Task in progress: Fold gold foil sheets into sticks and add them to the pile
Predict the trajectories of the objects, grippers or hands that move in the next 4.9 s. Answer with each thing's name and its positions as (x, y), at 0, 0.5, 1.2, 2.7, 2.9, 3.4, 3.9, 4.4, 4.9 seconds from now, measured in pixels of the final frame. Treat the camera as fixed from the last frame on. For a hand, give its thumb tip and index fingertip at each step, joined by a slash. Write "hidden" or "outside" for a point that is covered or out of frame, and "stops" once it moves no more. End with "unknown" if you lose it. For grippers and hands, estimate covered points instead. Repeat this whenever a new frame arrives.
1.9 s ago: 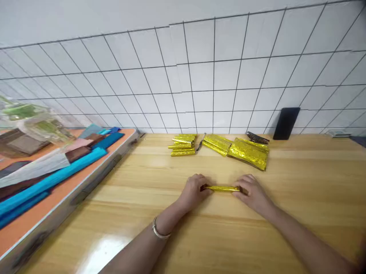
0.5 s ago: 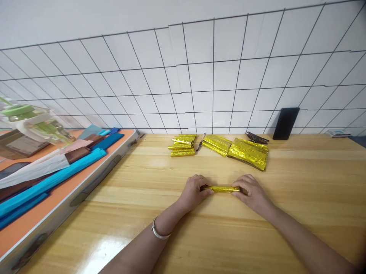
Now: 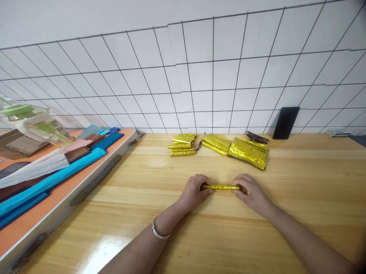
left hand: (212, 191)/(210, 187) (210, 191)/(210, 190) (212, 191)/(212, 192) (212, 193)/(213, 187) (212, 193)/(212, 188) (214, 190)/(212, 177) (219, 196)/(216, 185) (219, 197)/(218, 184) (221, 198)/(219, 185)

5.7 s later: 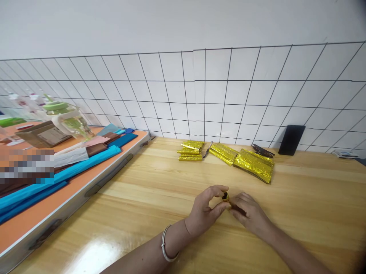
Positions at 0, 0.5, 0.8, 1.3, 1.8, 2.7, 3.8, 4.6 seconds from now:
gold foil stick: (228, 199) (228, 199) (228, 198) (217, 187) (218, 186) (218, 191) (217, 197) (214, 193)
left hand: (228, 205)/(224, 198) (228, 205)/(224, 196) (226, 206)/(224, 191) (217, 194)/(213, 177) (220, 196)/(221, 187) (217, 188)/(218, 187) (221, 194)/(221, 192) (217, 190)/(220, 187)
right hand: (233, 210)/(227, 205) (233, 211)/(227, 204) (232, 211)/(228, 207) (233, 208)/(227, 196) (233, 209)/(227, 201) (233, 208)/(231, 204) stops

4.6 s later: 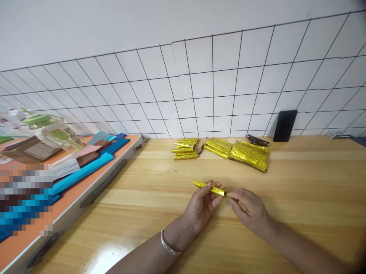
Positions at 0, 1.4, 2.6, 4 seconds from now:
gold foil stick: (209, 188) (194, 174) (187, 172) (185, 144)
left hand: (211, 185)/(215, 182) (203, 174)/(199, 168) (198, 171)/(191, 177) (185, 151)/(182, 140)

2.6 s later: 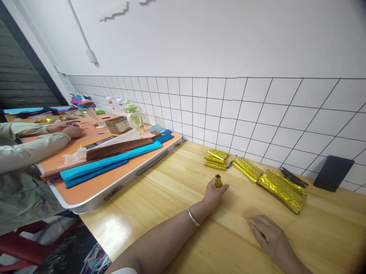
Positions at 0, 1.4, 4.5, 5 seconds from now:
gold foil stick: (218, 181) (217, 156) (220, 153) (260, 196)
left hand: (229, 184)/(221, 187) (216, 162)/(216, 152) (221, 154)/(219, 152) (255, 189)/(251, 184)

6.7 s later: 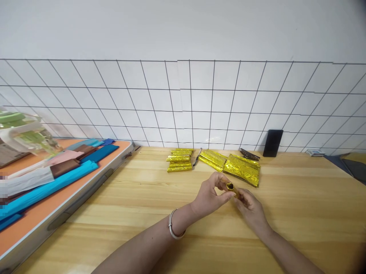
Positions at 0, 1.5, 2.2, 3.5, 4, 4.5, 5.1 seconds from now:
gold foil stick: (234, 190) (224, 190) (223, 192) (225, 194) (221, 195) (220, 196) (177, 163)
left hand: (233, 194)/(228, 184) (209, 187)/(213, 184) (209, 190)/(212, 186) (213, 196)/(213, 188) (211, 198)/(212, 191) (210, 197)/(211, 192) (169, 167)/(167, 160)

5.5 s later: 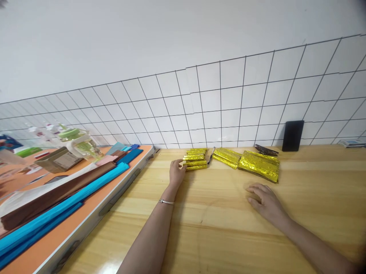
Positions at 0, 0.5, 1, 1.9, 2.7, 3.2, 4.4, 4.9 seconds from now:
left hand: (186, 165)/(184, 161) (199, 174)/(200, 169) (203, 175)/(197, 180) stops
right hand: (251, 198)/(247, 190) (251, 199)/(247, 192) (251, 197)/(247, 196) (266, 177)/(264, 176) (259, 170)/(257, 170) stops

